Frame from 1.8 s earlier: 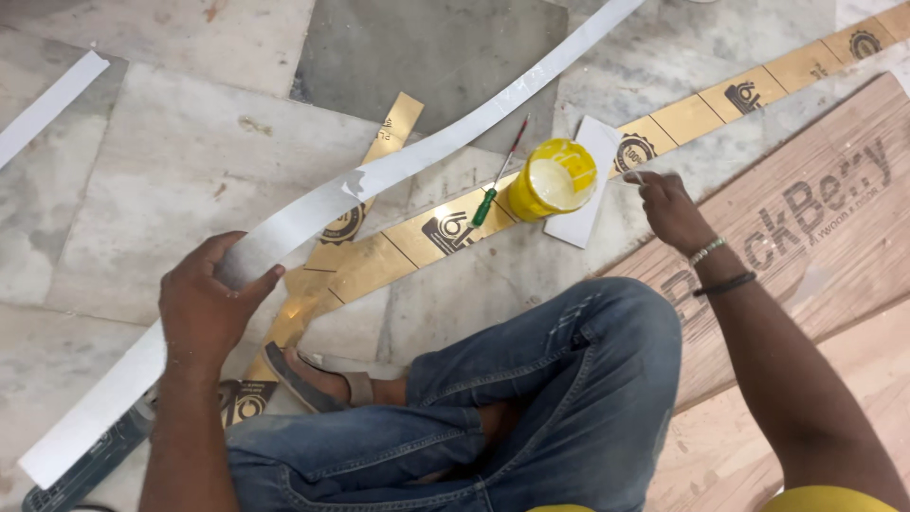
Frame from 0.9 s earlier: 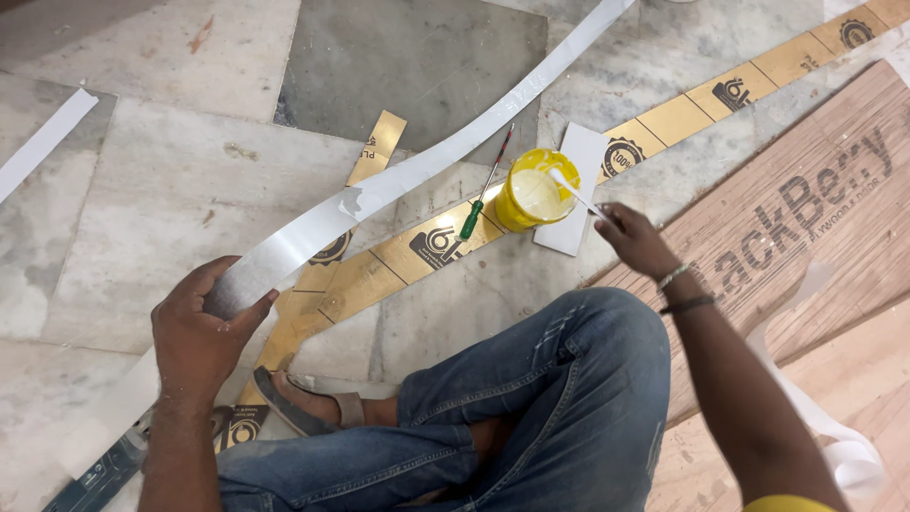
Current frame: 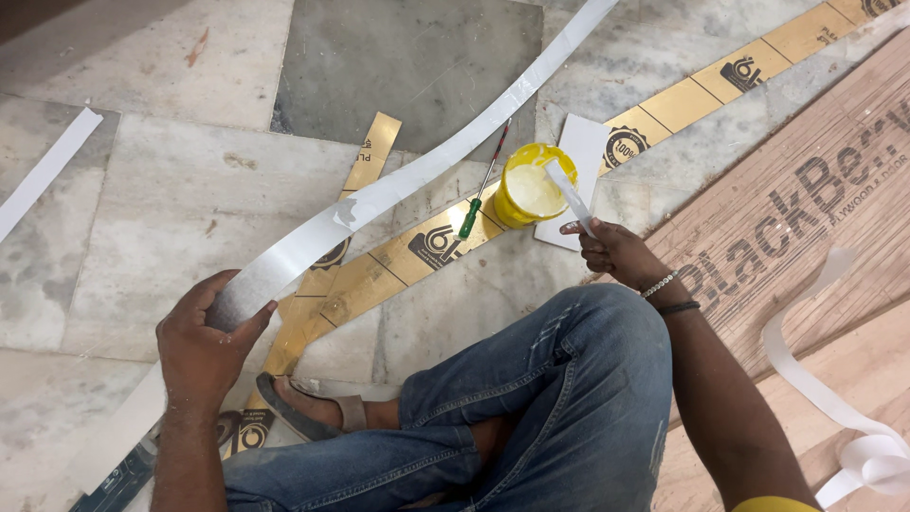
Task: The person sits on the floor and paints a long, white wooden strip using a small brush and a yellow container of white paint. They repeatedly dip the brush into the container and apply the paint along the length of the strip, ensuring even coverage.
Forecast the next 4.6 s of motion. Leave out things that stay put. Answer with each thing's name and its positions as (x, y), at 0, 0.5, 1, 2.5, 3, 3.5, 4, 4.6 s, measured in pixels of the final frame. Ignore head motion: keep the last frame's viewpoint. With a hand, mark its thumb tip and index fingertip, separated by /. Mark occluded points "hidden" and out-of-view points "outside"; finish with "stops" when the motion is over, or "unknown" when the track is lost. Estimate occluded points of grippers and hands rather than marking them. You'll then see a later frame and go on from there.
long white strip: (370, 201) (372, 201) (374, 204) (362, 232) (383, 221) (379, 221) stops
small flat white applicator stick: (573, 201) (570, 194) (573, 192) (386, 262) (369, 289) (439, 202) (442, 210) (395, 209)
left hand: (271, 307)/(236, 274) (273, 308)/(238, 275) (276, 307)/(240, 274) (286, 316)/(250, 280) (282, 323)/(245, 283) (283, 324)/(245, 283) (296, 314)/(259, 276) (298, 312)/(260, 275)
right hand: (593, 218)/(564, 233) (580, 225)/(568, 238) (587, 219)/(568, 215) (409, 296)/(409, 275) (408, 306)/(399, 314) (461, 239)/(452, 228) (463, 235)/(455, 225) (411, 255)/(406, 241)

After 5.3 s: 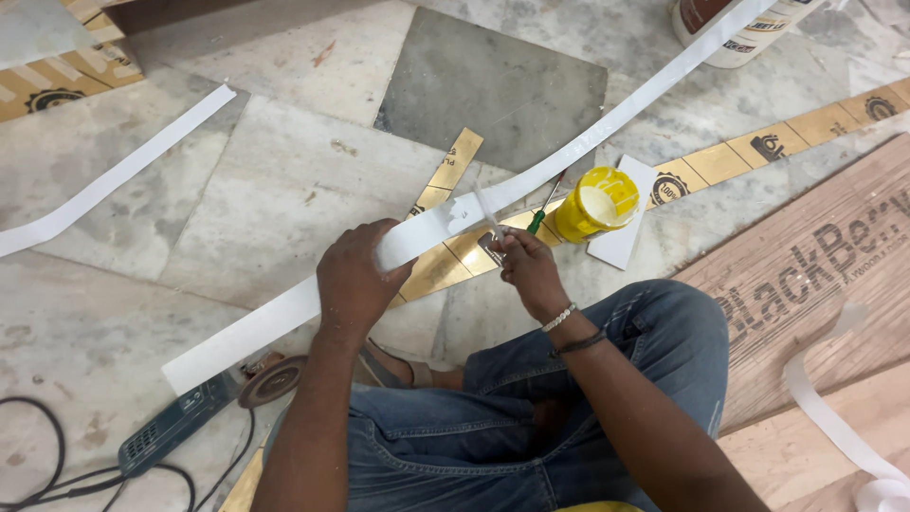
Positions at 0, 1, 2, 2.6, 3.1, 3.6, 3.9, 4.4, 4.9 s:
long white strip: (483, 203) (471, 207) (483, 216) (494, 213) (502, 222) (467, 229) (464, 233) (471, 225) (465, 234)
small flat white applicator stick: (491, 219) (465, 231) (422, 251) (442, 243) (439, 251) (427, 276) (406, 315) (440, 264) (404, 326)
left hand: (412, 263)/(395, 223) (419, 262)/(399, 223) (415, 293)/(396, 235) (367, 245)/(336, 220) (374, 338)/(340, 302) (363, 345)/(344, 288) (362, 342)/(337, 278) stops
right hand: (509, 238)/(498, 232) (482, 258)/(473, 249) (441, 293)/(437, 272) (450, 270)/(448, 256) (446, 282)/(443, 270) (438, 317)/(436, 302) (429, 362)/(424, 348) (455, 289)/(448, 286) (434, 360)/(428, 344)

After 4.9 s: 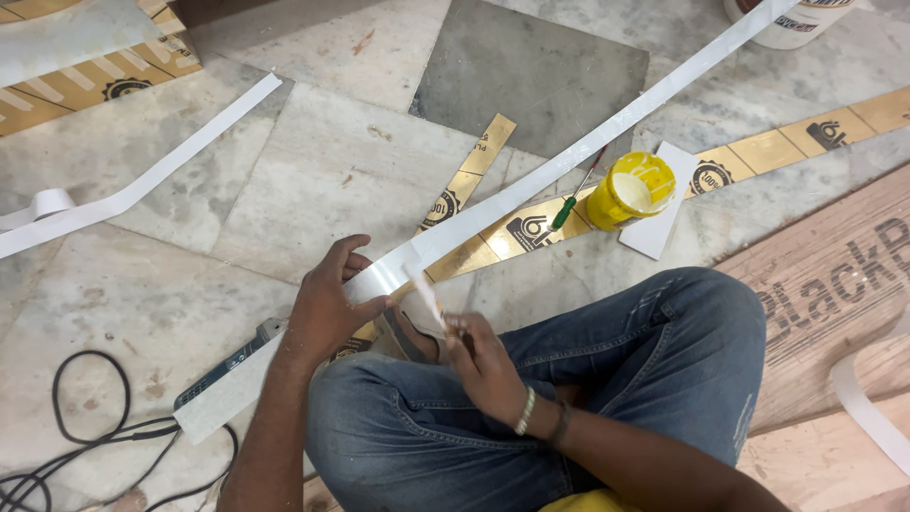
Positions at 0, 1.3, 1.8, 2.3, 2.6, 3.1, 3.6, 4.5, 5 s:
long white strip: (491, 209) (542, 205) (538, 212) (526, 201) (513, 208) (503, 209) (503, 214) (522, 218) (505, 219)
small flat white applicator stick: (428, 297) (415, 253) (439, 250) (415, 264) (638, 226) (627, 214) (664, 219) (655, 206) (659, 219)
left hand: (390, 304)/(366, 239) (398, 317)/(358, 256) (404, 378)/(385, 334) (424, 308)/(384, 267) (392, 290)/(360, 265) (294, 290)/(274, 269) (316, 289)/(290, 267) (331, 293)/(276, 266) (303, 313)/(269, 287)
right hand: (454, 331)/(450, 316) (428, 299)/(427, 287) (449, 288)/(446, 279) (444, 300)/(443, 291) (618, 224)/(612, 212) (642, 209)/(636, 208) (688, 241)/(683, 237) (687, 220)/(664, 229) (678, 221)/(659, 230)

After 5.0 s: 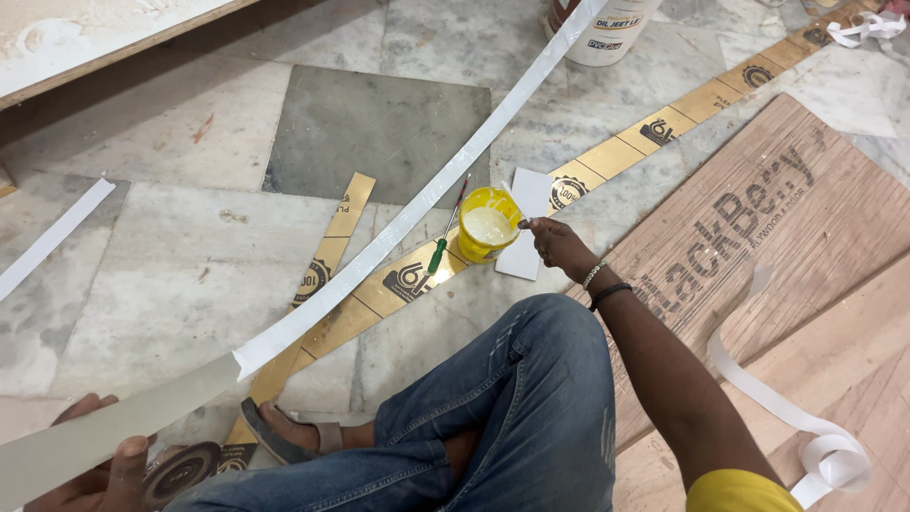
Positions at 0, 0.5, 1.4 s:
long white strip: (365, 262) (347, 256) (322, 272)
small flat white applicator stick: (518, 223) (526, 187) (293, 363)
left hand: (139, 431)/(95, 412) (142, 436)/(110, 398) (144, 450)/(133, 396)
right hand: (533, 222)/(521, 234) (541, 193)/(527, 207) (315, 384)/(310, 378)

